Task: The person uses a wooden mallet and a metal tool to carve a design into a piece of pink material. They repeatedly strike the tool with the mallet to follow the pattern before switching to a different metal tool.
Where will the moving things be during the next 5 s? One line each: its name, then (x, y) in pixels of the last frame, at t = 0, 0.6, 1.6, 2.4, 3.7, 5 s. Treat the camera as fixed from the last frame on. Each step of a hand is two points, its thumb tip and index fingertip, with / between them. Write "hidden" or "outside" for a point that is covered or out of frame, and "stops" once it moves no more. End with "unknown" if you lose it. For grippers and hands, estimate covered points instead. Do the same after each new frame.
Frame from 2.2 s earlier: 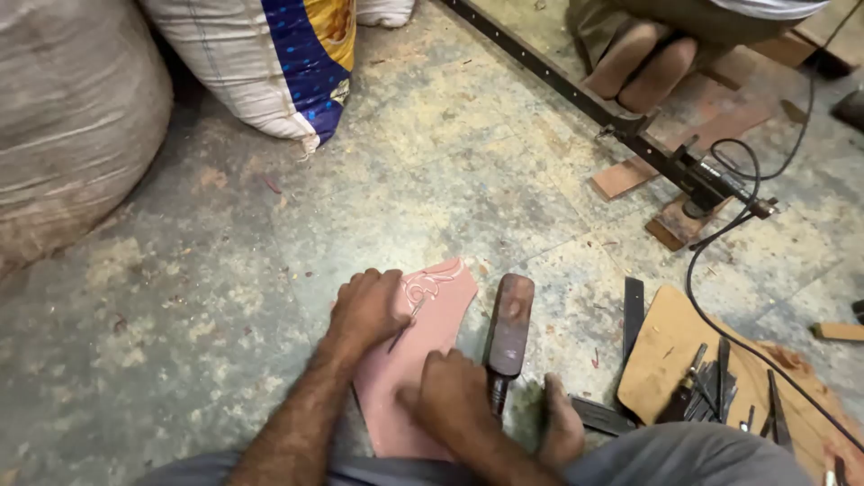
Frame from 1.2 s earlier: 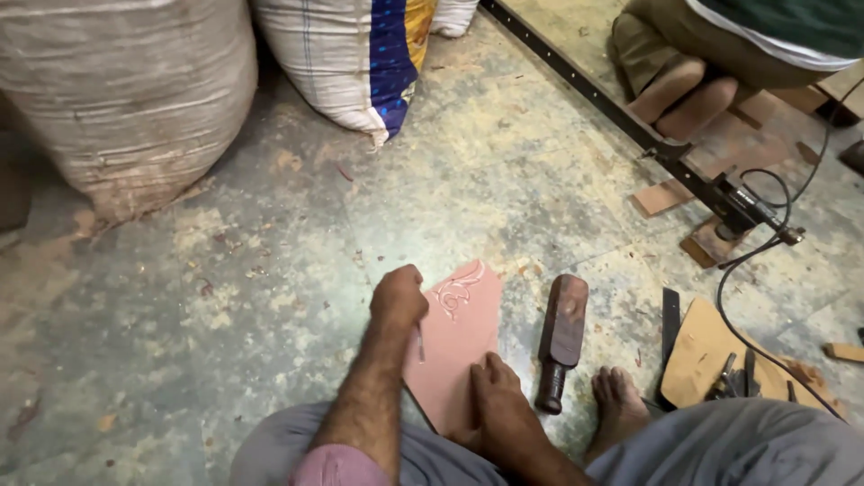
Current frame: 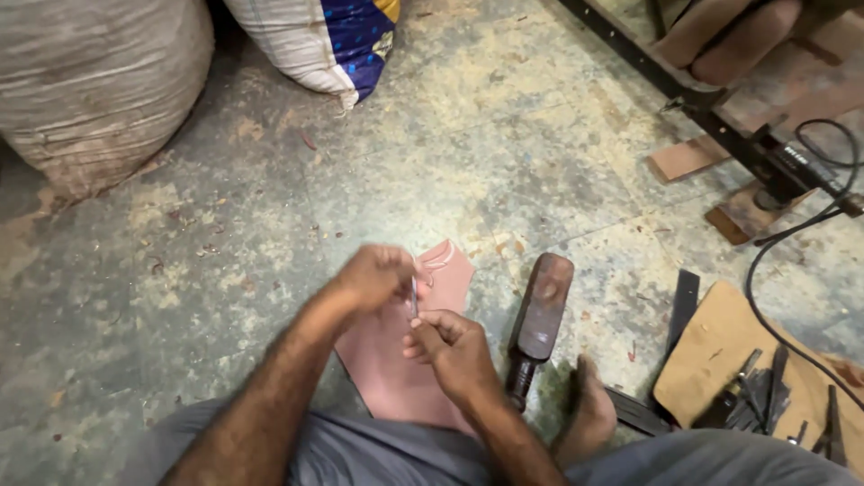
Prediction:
dark wooden mallet: (539, 324) (521, 312) (498, 230) (505, 234) (494, 241) (490, 238)
thin metal carving chisel: (414, 302) (403, 244) (417, 207) (446, 226) stops
left hand: (416, 269)/(421, 280) (396, 254)/(395, 250) (409, 216)/(425, 202) (433, 235)/(447, 234) (429, 236)/(441, 238) (426, 237)/(437, 238)
right hand: (417, 322)/(407, 326) (497, 306)/(539, 271) (459, 240)/(492, 219) (471, 239)/(506, 207) (471, 256)/(504, 205) (467, 247)/(505, 201)

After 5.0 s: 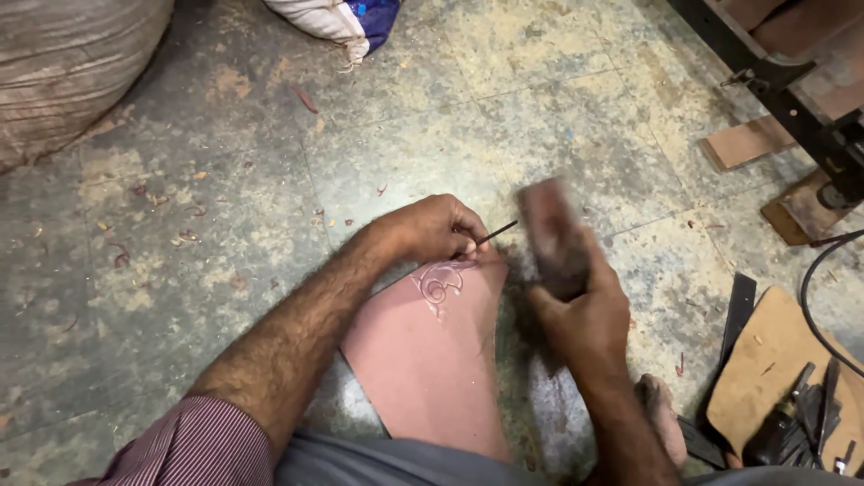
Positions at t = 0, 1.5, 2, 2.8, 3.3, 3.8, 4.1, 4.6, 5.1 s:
dark wooden mallet: (562, 267) (557, 270) (562, 266) (548, 262) (542, 258) (544, 255) (559, 254) (545, 251) (543, 255)
thin metal carving chisel: (489, 238) (478, 237) (475, 235) (472, 235) (466, 234) (461, 235) (463, 236) (457, 237) (452, 239)
left hand: (470, 253)/(483, 253) (455, 250)/(469, 257) (454, 249)/(470, 253) (454, 248)/(463, 250) (451, 249)/(460, 250) (445, 249)/(458, 247) (440, 250)/(456, 249) (441, 252)/(450, 251) (439, 254)/(449, 251)
right hand: (536, 281)/(587, 224) (534, 295)/(578, 232) (530, 285)/(581, 226) (528, 283)/(571, 229) (525, 284)/(564, 220) (523, 277)/(563, 217) (525, 273)/(573, 213) (519, 272)/(566, 214) (519, 273)/(559, 214)

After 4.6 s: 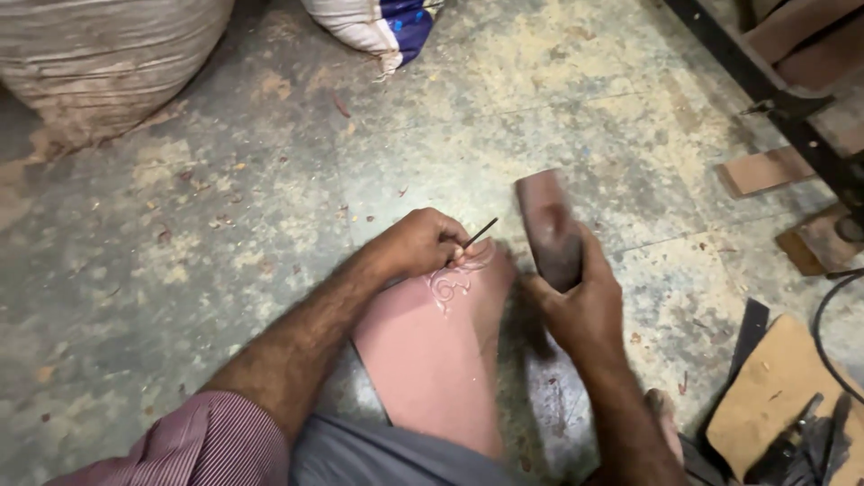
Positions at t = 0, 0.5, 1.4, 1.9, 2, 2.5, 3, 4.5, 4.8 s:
dark wooden mallet: (556, 257) (553, 259) (548, 257) (532, 257) (537, 256) (541, 251) (533, 248) (581, 282) (584, 280)
thin metal carving chisel: (473, 240) (468, 242) (462, 241) (456, 241) (455, 242) (452, 244) (454, 245) (385, 280) (394, 295)
left hand: (457, 253)/(466, 253) (454, 255)/(464, 253) (450, 258)/(459, 255) (443, 254)/(454, 257) (445, 258)/(452, 258) (442, 260)/(451, 259) (439, 258)/(452, 264) (372, 316)/(362, 290) (387, 374)/(366, 341)
right hand: (530, 274)/(579, 223) (530, 276)/(573, 222) (525, 275)/(564, 223) (516, 283)/(560, 222) (521, 287)/(555, 223) (517, 275)/(568, 215) (516, 283)/(560, 217) (554, 306)/(591, 280) (474, 394)/(502, 407)

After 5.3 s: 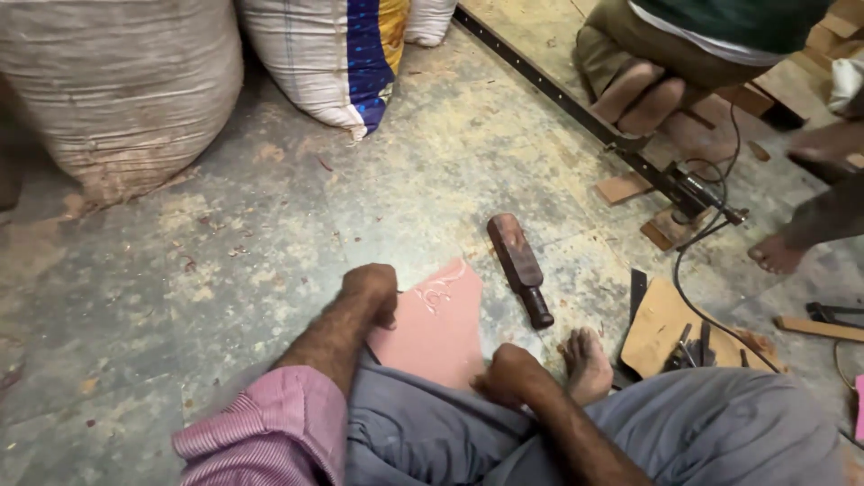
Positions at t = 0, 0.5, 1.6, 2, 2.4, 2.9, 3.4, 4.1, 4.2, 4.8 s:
thin metal carving chisel: (398, 292) hidden (451, 292) (443, 293) (439, 295) (385, 243) (382, 249) (411, 212) (426, 224) (395, 239)
left hand: (390, 326)/(376, 306) (389, 295)/(385, 287) (442, 295)/(456, 277) (432, 298)/(431, 291) (428, 303)/(421, 306) (380, 251)/(379, 257) (384, 261)/(379, 263) (412, 224)/(419, 222) (428, 231)/(436, 225) (399, 243)/(395, 229)
right hand: (475, 380)/(501, 383) (484, 391)/(504, 386) (506, 292)/(517, 292) (496, 296)/(507, 294) (498, 291)/(508, 292) (480, 308)/(485, 307) (494, 295)/(501, 296) (502, 299)/(511, 300) (503, 297)/(512, 299) (515, 274)/(525, 275)

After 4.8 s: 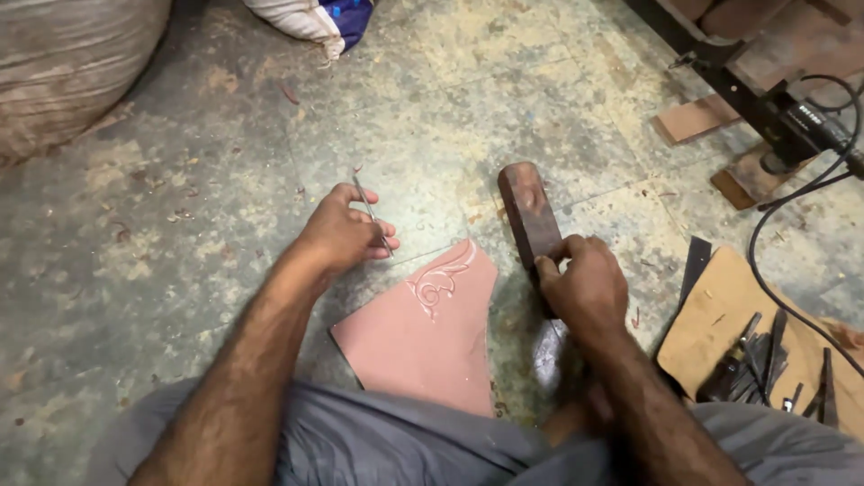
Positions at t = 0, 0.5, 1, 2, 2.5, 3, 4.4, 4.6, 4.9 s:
dark wooden mallet: (537, 232) (539, 233) (539, 236) (685, 128) (523, 223) (492, 236) (444, 272) stops
thin metal carving chisel: (373, 216) (412, 223) (403, 243) (395, 208) (401, 310) (398, 316) hidden hidden hidden
left hand: (377, 224)/(373, 201) (407, 235)/(420, 224) (414, 253)/(406, 240) (407, 214)/(395, 202) (419, 297)/(417, 303) (412, 302)/(407, 292) (433, 305)/(422, 299) (429, 305)/(420, 298) (433, 305)/(430, 302)
right hand: (539, 263)/(555, 262) (528, 262)/(561, 241) (532, 276)/(555, 256) (649, 165)/(655, 170) (554, 255)/(541, 194) (542, 270)/(516, 215) (493, 281)/(457, 266) (485, 283)/(449, 266) (480, 284)/(444, 262)

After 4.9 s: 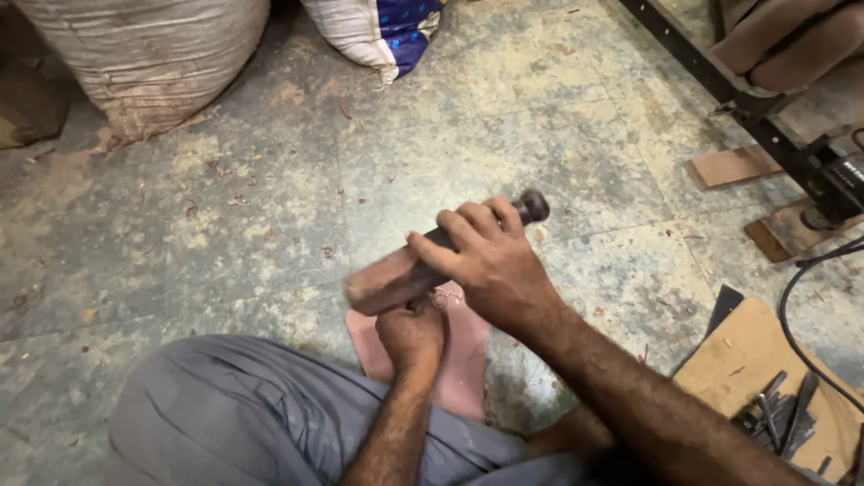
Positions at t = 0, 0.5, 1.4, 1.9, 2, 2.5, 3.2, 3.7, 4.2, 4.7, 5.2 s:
dark wooden mallet: (439, 257) (444, 244) (436, 242) (441, 236) (435, 238) (442, 233) (455, 225) (466, 222) (484, 222) (496, 228) (513, 234)
thin metal carving chisel: hidden hidden (411, 286) (415, 283) (416, 282) (414, 280) (420, 273) (429, 266) (435, 267) (442, 265) (444, 265)
left hand: (426, 292)/(426, 290) (423, 288)/(421, 292) (427, 284)/(430, 279) (429, 283)/(433, 280) (431, 283)/(435, 279) (430, 282)/(434, 282) (439, 284)/(445, 283) (439, 281)/(448, 281) (440, 287)/(449, 285) stops
right hand: (448, 261)/(415, 234) (450, 254)/(417, 222) (452, 251)/(423, 214) (447, 249)/(424, 210) (446, 249)/(421, 211) (463, 242)/(434, 206) (481, 245)/(456, 198) (494, 236)/(468, 196) (499, 241)/(482, 192) (514, 254)/(497, 201) (522, 264)/(516, 208)

